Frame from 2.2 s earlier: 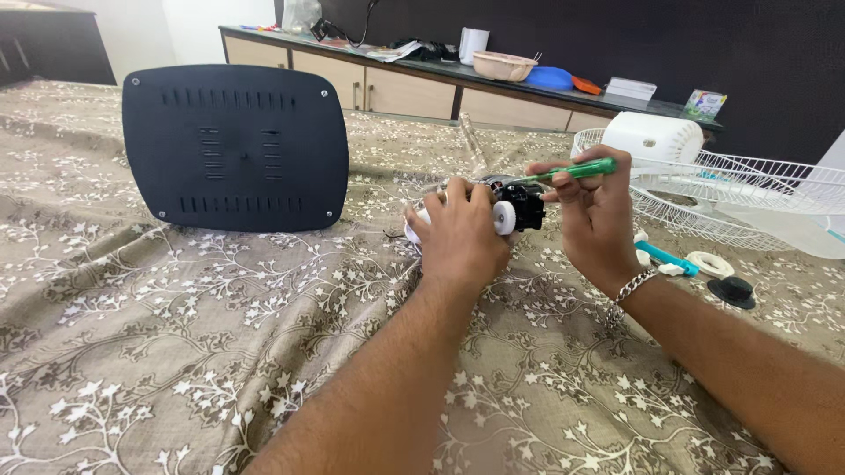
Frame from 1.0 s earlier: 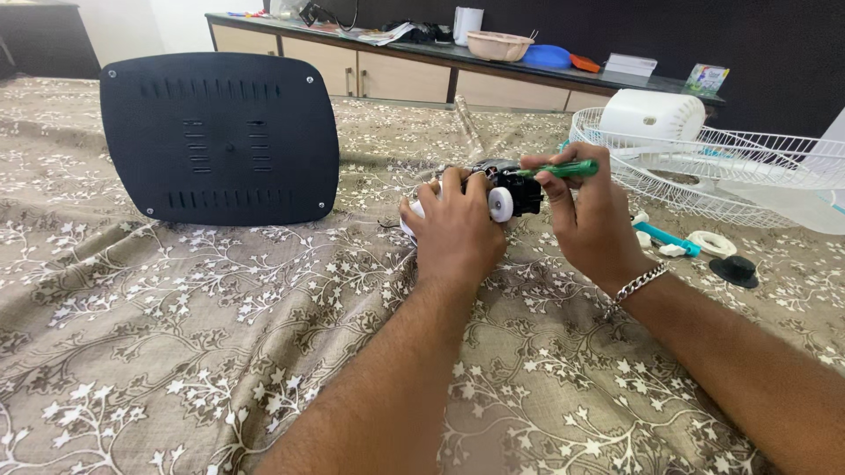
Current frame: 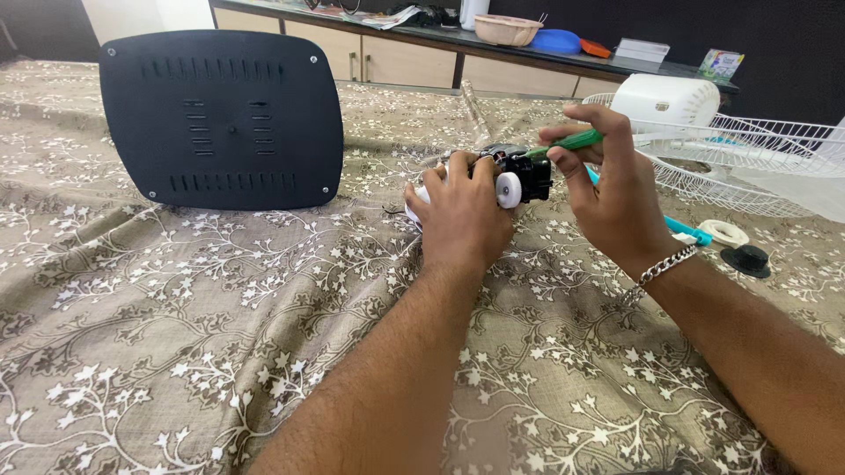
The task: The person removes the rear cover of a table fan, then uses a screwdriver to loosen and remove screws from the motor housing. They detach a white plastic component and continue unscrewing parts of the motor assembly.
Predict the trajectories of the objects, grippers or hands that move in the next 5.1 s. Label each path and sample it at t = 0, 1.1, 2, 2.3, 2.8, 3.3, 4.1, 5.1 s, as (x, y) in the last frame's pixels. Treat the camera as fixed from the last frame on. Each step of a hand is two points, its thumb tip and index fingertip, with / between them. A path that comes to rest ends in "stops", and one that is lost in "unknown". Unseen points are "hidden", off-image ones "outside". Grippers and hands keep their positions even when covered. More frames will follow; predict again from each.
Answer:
green-handled screwdriver: (565, 142) (554, 139) (545, 129) (531, 122) (513, 145) (517, 174) (564, 142) (557, 145)
fan motor assembly: (504, 179) (504, 177) (500, 173) (488, 166) (484, 169) (482, 166) (493, 172) (493, 171)
left hand: (500, 213)/(485, 172) (504, 213)/(486, 172) (499, 215)/(480, 168) (487, 202)/(470, 159) (485, 204)/(464, 163) (479, 206)/(467, 163) stops
right hand: (551, 150)/(569, 108) (553, 142)/(556, 106) (542, 141)/(545, 104) (540, 135)/(542, 92) (549, 154)/(526, 127) (512, 196)/(509, 177) (552, 149)/(569, 130) (542, 155)/(560, 135)

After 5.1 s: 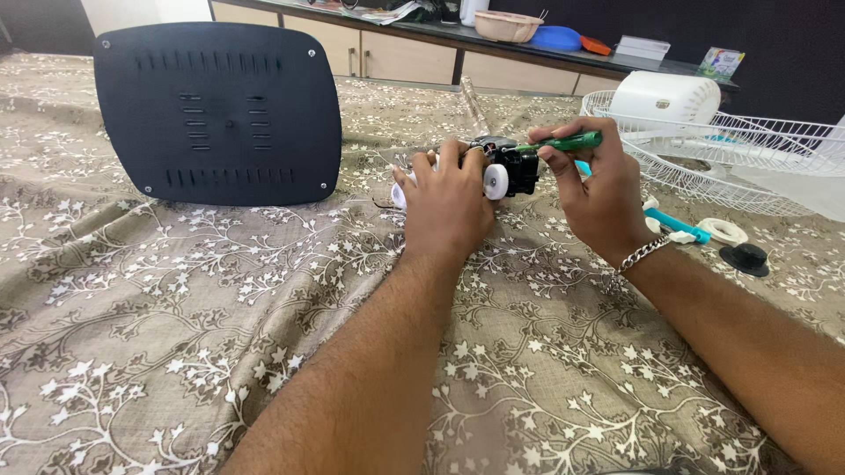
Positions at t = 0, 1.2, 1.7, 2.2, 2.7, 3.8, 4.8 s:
green-handled screwdriver: (557, 144) (539, 139) stops
right hand: (542, 153)/(560, 134) (550, 150)/(548, 110) (542, 147)/(552, 99) (533, 154)/(543, 104) (559, 149)/(566, 104) (538, 154)/(545, 106) (543, 148)/(547, 121)

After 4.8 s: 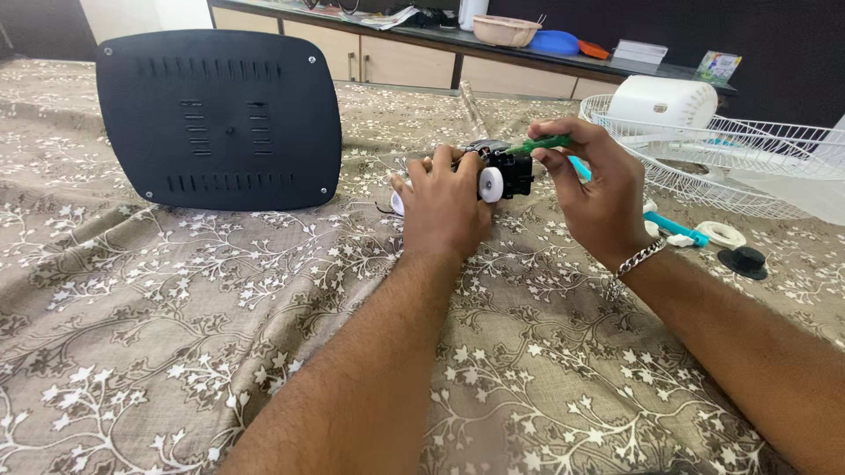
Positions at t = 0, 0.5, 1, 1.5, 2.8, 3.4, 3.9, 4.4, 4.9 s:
green-handled screwdriver: (539, 144) (538, 144) (537, 139) (549, 140) (552, 200) (559, 219) stops
small black gearbox cover: hidden hidden hidden hidden (628, 193) (613, 201) (609, 187) (583, 166) (558, 168)
left hand: (481, 209)/(471, 168) (487, 206)/(470, 169) (488, 206)/(470, 168) (482, 207)/(468, 168) (470, 196)/(456, 152) (475, 194)/(468, 150) (474, 197)/(466, 151) (470, 210)/(482, 166) (511, 206)/(466, 155)
right hand: (541, 152)/(545, 125) (534, 151)/(544, 132) (530, 156)/(533, 125) (529, 156)/(546, 137) (531, 207)/(551, 207) (610, 187)/(618, 184) (607, 186)/(619, 190) (590, 154)/(579, 168) (572, 155)/(561, 163)

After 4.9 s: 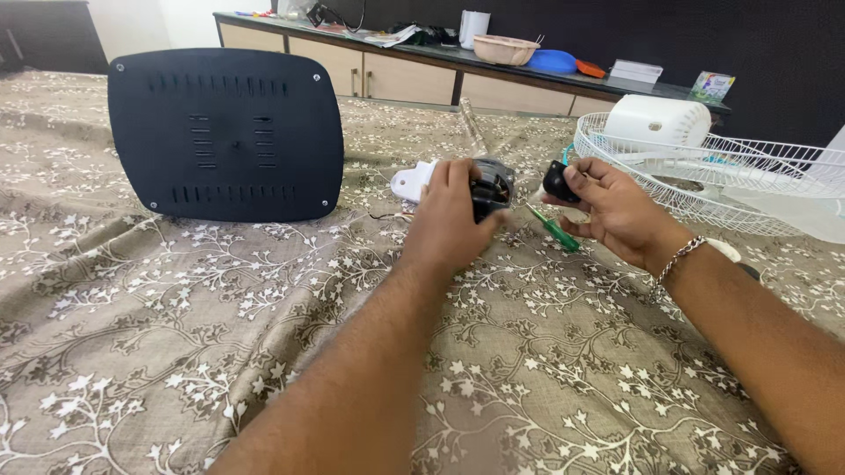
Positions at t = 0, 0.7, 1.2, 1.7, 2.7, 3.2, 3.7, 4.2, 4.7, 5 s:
small black gearbox cover: (560, 182) (535, 209) (539, 213) (526, 238) hidden hidden hidden hidden hidden hidden
white plastic shaft: hidden (477, 263) (501, 272) (506, 242) (545, 238) (541, 238) (537, 229) (536, 227) (536, 204) (532, 210)
small white plastic gear: (647, 243) (647, 243) (647, 243) (647, 243) (647, 243) (647, 243) (647, 243) (644, 241) (603, 216) (592, 224)
left hand: (513, 219)/(470, 169) (457, 197)/(448, 162) (506, 299)/(497, 267) (521, 223)/(513, 217) (552, 226)/(543, 216) (545, 225)/(537, 215) (538, 216)/(534, 205) (537, 212)/(534, 203) (532, 201)/(524, 194) (532, 212)/(518, 200)
right hand: (573, 170)/(562, 177) (541, 207)/(529, 198) (543, 208)/(537, 201) (567, 209)/(571, 204) (600, 215)/(604, 209) (601, 199)/(606, 201) (648, 213)/(632, 206) (625, 253)/(634, 241) (580, 235)/(578, 215) (564, 237)/(565, 213)

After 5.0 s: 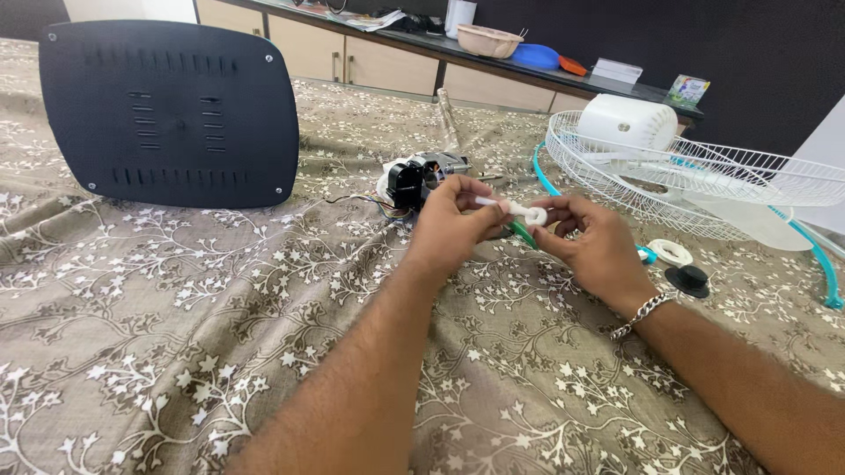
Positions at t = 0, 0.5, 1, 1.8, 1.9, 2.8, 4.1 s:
white plastic shaft: (504, 206) (509, 215) (512, 219) (518, 213) (516, 215) (537, 213) (526, 212)
small white plastic gear: (535, 216) (535, 220) (533, 225) (552, 209) (551, 211) (533, 216) (528, 212)
left hand: (502, 207)/(490, 195) (516, 220)/(502, 198) (514, 227)/(501, 208) (514, 225)/(509, 194) (516, 227)/(509, 192) (524, 227)/(498, 178) (517, 195)/(518, 203)
right hand: (532, 234)/(534, 209) (535, 240)/(535, 207) (533, 245)/(533, 209) (550, 222)/(545, 195) (549, 226)/(541, 199) (548, 223)/(551, 201) (540, 226)/(535, 210)

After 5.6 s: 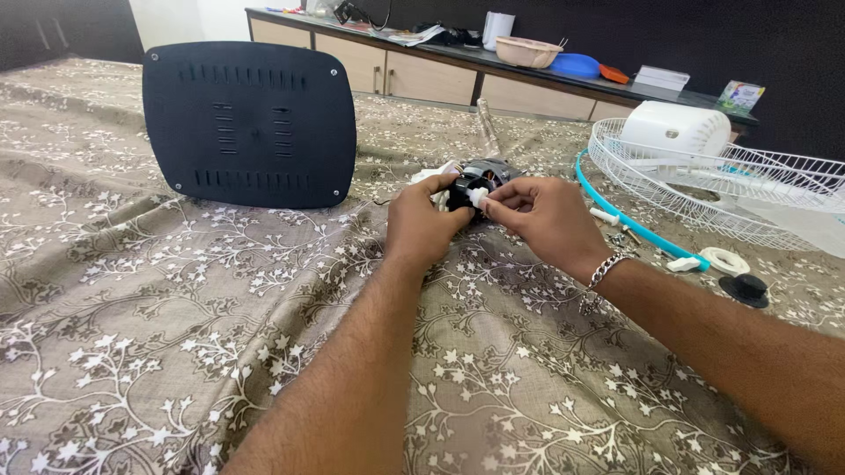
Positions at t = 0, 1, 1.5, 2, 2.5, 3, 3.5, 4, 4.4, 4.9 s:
white plastic shaft: (477, 197) (519, 205) (515, 216) (494, 200) (495, 195) (489, 202) (490, 202) (493, 203) (496, 205) (487, 201)
small white plastic gear: (479, 198) (519, 207) (517, 212) (494, 198) (499, 199) (497, 206) (496, 204) (492, 203) (491, 202) hidden
left hand: (469, 213)/(453, 177) (479, 215)/(485, 165) (522, 241)/(517, 200) (500, 217)/(491, 187) (469, 209)/(429, 145) (472, 214)/(460, 180) (474, 216)/(462, 180) (476, 218)/(462, 183) (481, 224)/(469, 187) (496, 223)/(463, 182)
right hand: (489, 207)/(493, 204) (532, 183)/(506, 204) (527, 185)/(510, 203) (509, 215)/(494, 189) (513, 216)/(503, 192) (511, 215)/(500, 201) (511, 214)/(502, 201) (504, 217)/(497, 200) (500, 213)/(498, 207) (503, 206)/(501, 197)

